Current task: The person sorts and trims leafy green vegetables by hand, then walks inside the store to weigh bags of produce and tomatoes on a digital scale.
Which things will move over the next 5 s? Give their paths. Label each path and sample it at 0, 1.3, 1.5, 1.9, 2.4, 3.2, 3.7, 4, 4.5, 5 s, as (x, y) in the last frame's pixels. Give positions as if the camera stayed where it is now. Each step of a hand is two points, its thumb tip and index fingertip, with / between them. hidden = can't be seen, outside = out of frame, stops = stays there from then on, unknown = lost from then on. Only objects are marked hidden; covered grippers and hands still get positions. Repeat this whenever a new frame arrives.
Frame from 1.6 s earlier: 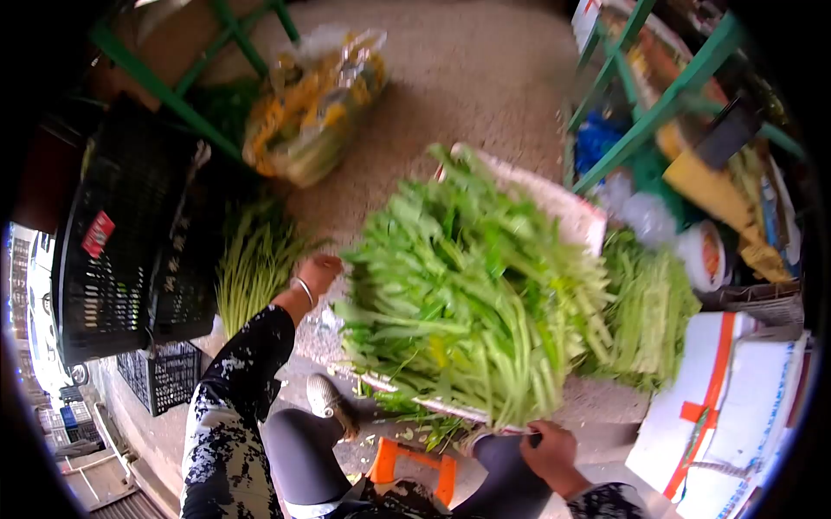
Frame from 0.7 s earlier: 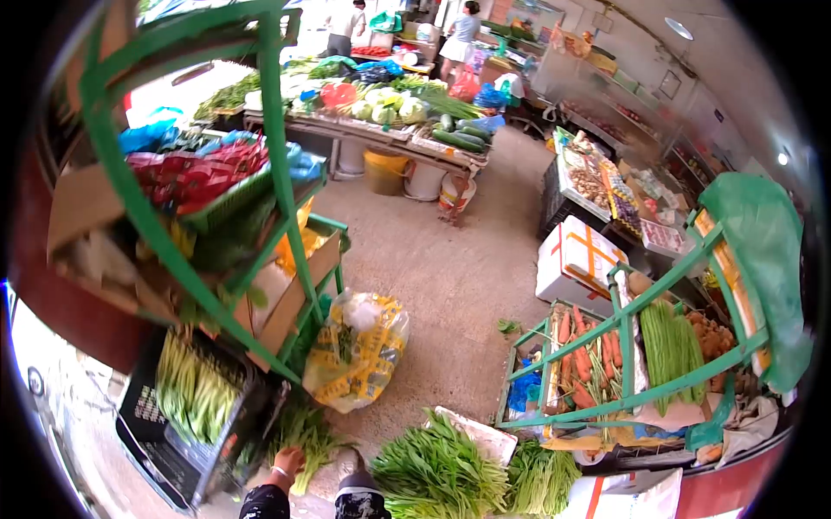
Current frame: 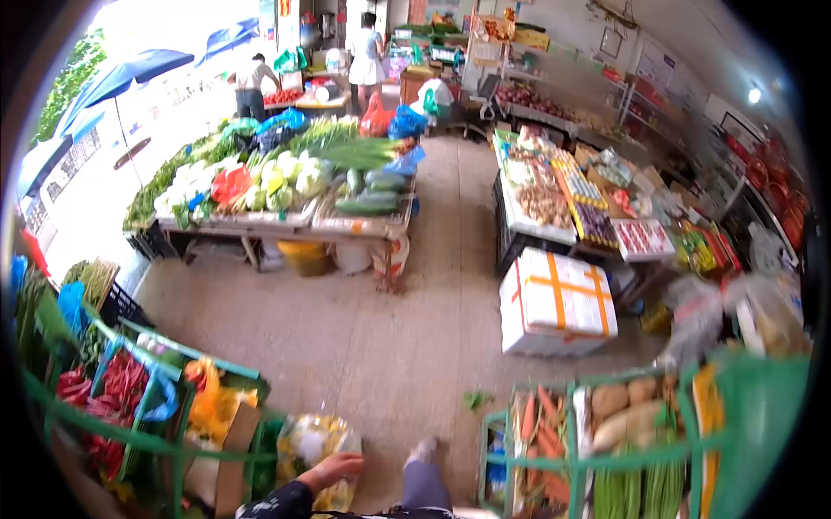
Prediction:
left hand: (361, 460)/(366, 460) (448, 116)/(446, 119) (441, 109)/(440, 111) (474, 86)/(475, 88) (444, 79)/(443, 81) (434, 67)/(433, 68) stops
right hand: (456, 488)/(456, 489) (487, 114)/(487, 116) (480, 104)/(480, 105) (492, 122)/(493, 125) (460, 73)/(459, 73) (433, 69)/(434, 69) stops

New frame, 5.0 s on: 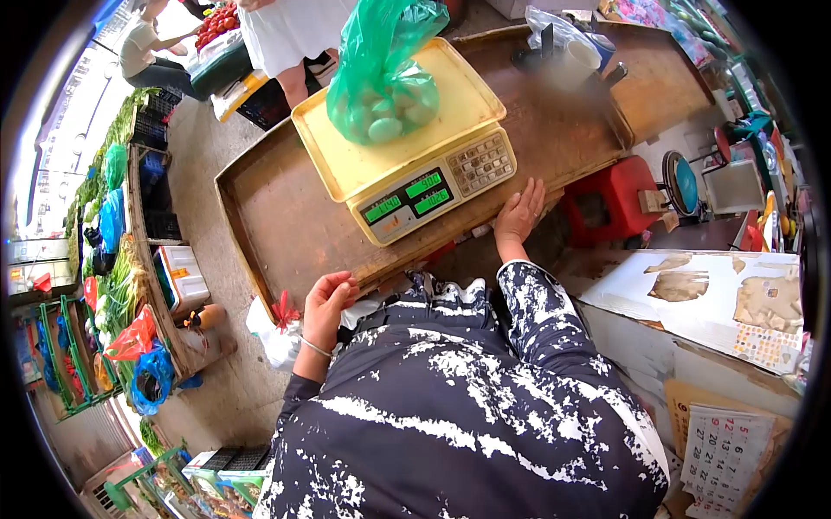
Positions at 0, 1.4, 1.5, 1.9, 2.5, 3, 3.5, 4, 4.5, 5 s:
green plastic bag of eggs: (382, 88) (344, 74) (334, 74) (219, 129) (237, 179) (240, 188) (258, 194) stops
left hand: (345, 285)/(348, 276) (324, 323)/(325, 315) (322, 322)/(323, 315) (310, 325)/(310, 317) (290, 335)/(291, 328) (273, 357)/(274, 351) (283, 381)/(282, 378) (258, 301)/(251, 306) (287, 353)/(290, 353) (296, 362)/(298, 360)
right hand: (518, 195)/(533, 179) (329, 44)/(330, 35) (325, 36)/(325, 30) (201, 75)/(198, 71) (219, 157)/(218, 150) (218, 166)/(219, 156) (236, 178)/(238, 168) (280, 216)/(291, 195) (258, 304)/(257, 298) (275, 342)/(279, 339)

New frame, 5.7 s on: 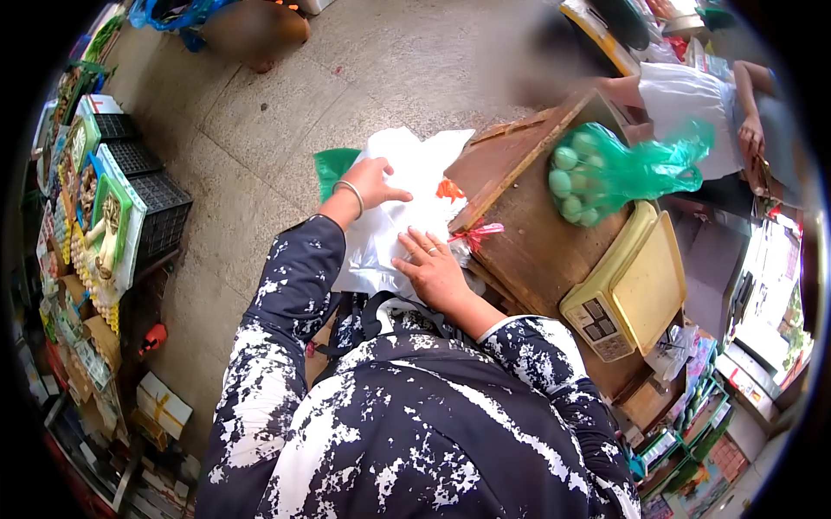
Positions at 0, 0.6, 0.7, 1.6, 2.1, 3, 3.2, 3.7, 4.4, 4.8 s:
green plastic bag of eggs: (601, 173) (601, 173) (601, 173) (601, 173) (601, 173) (603, 168) (594, 157) (619, 184) (608, 249) (555, 227)
translucent white plastic bag: (390, 221) (407, 130) (434, 133) (558, 245) (562, 277) (508, 239) (524, 247) (522, 237) (547, 276) (528, 243)
left hand: (404, 195)/(386, 177) (382, 79)/(375, 84) (418, 78)/(408, 83) (566, 255)/(546, 249) (567, 269)/(556, 266) (473, 219)/(469, 192) (486, 241)/(480, 228) (492, 227)/(485, 218) (549, 237)/(553, 246) (517, 222)/(508, 225)
right hand: (412, 273)/(399, 261) (482, 241)/(479, 218) (523, 214)/(509, 192) (576, 273)/(582, 264) (584, 292)/(586, 291) (587, 204)/(634, 201) (588, 155)/(619, 160) (649, 188)/(651, 177) (673, 261)/(670, 257) (603, 230)/(601, 221)

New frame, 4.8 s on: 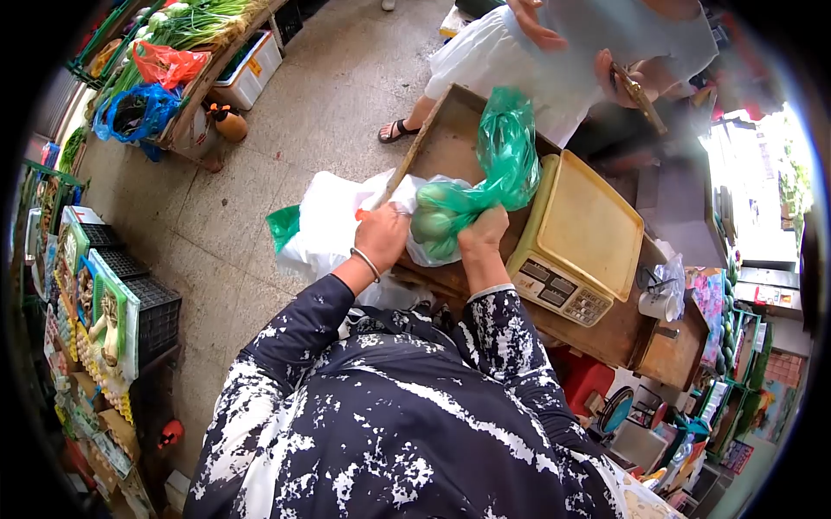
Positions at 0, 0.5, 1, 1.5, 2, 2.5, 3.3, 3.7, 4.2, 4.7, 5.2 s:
green plastic bag of eggs: (454, 208) (432, 185) (451, 189) (439, 208) (431, 221) (431, 229) (439, 232) (524, 268) (562, 208) (575, 172) (568, 117)
translucent white plastic bag: (426, 227) (431, 234) (431, 231) (432, 220) (420, 229) (426, 224) (438, 227) (528, 258) (569, 198) (583, 166) (578, 111)
left hand: (405, 211)/(405, 220) (413, 164)/(419, 172) (435, 205)/(436, 204) (436, 192)/(439, 178) (442, 193)/(446, 182) (457, 196)/(461, 182) (394, 224)/(405, 212) (403, 252)/(411, 245) (386, 262)/(394, 253) (385, 259)/(391, 252) (389, 255)/(397, 247)
right hand: (489, 187)/(483, 180) (439, 211)/(444, 191) (418, 232)/(416, 222) (417, 231)/(416, 222) (456, 242)/(478, 233) (482, 210)/(470, 222) (501, 219)/(500, 221) (639, 229)/(636, 242) (684, 164)/(685, 172) (665, 115)/(667, 124) (661, 68)/(659, 71)

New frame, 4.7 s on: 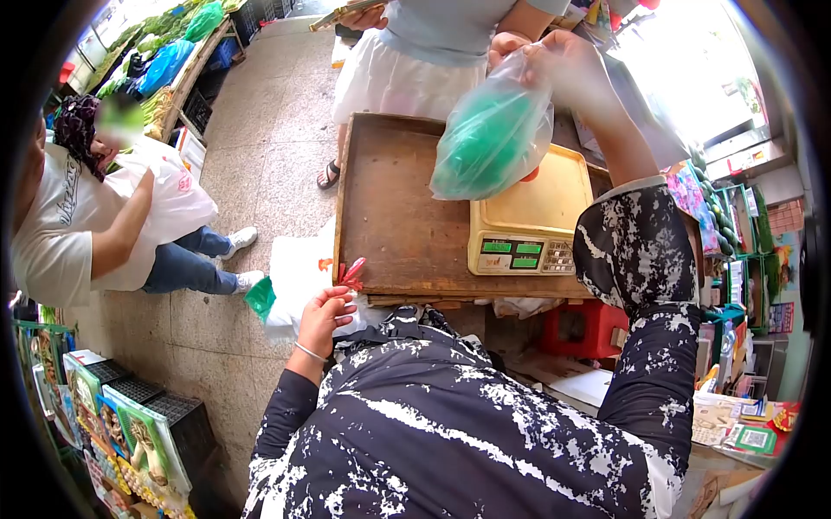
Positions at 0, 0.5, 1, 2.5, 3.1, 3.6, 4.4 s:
green plastic bag of eggs: (486, 143) (461, 93) (327, 47) hidden hidden hidden hidden
translucent white plastic bag: (493, 132) (469, 84) (330, 50) hidden hidden hidden hidden
thin clear plastic bag: hidden hidden hidden hidden (293, 288) (286, 281) (178, 332)
right hand: (523, 48)/(533, 55) (506, 5)/(507, 8) unknown

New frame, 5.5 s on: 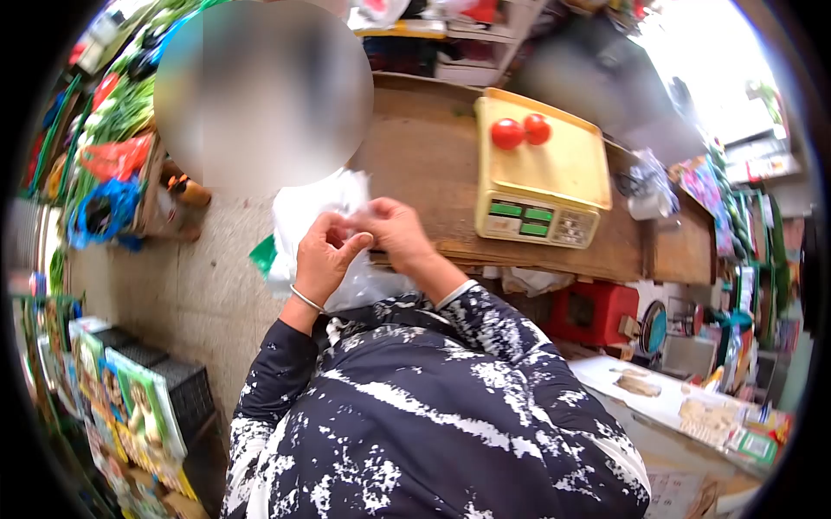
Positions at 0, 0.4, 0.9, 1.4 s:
thin clear plastic bag: (340, 208) (408, 202) (398, 185) (375, 203)
pair of red tomatoes: (521, 131) (521, 131) (519, 125) (392, 160)
left hand: (362, 234)/(343, 232) (330, 203)/(316, 210) (366, 182)/(375, 135) (352, 150)/(351, 159)
right hand: (356, 216)/(362, 211) (467, 176)/(475, 183) (496, 140)/(522, 124) (414, 143)/(391, 142)

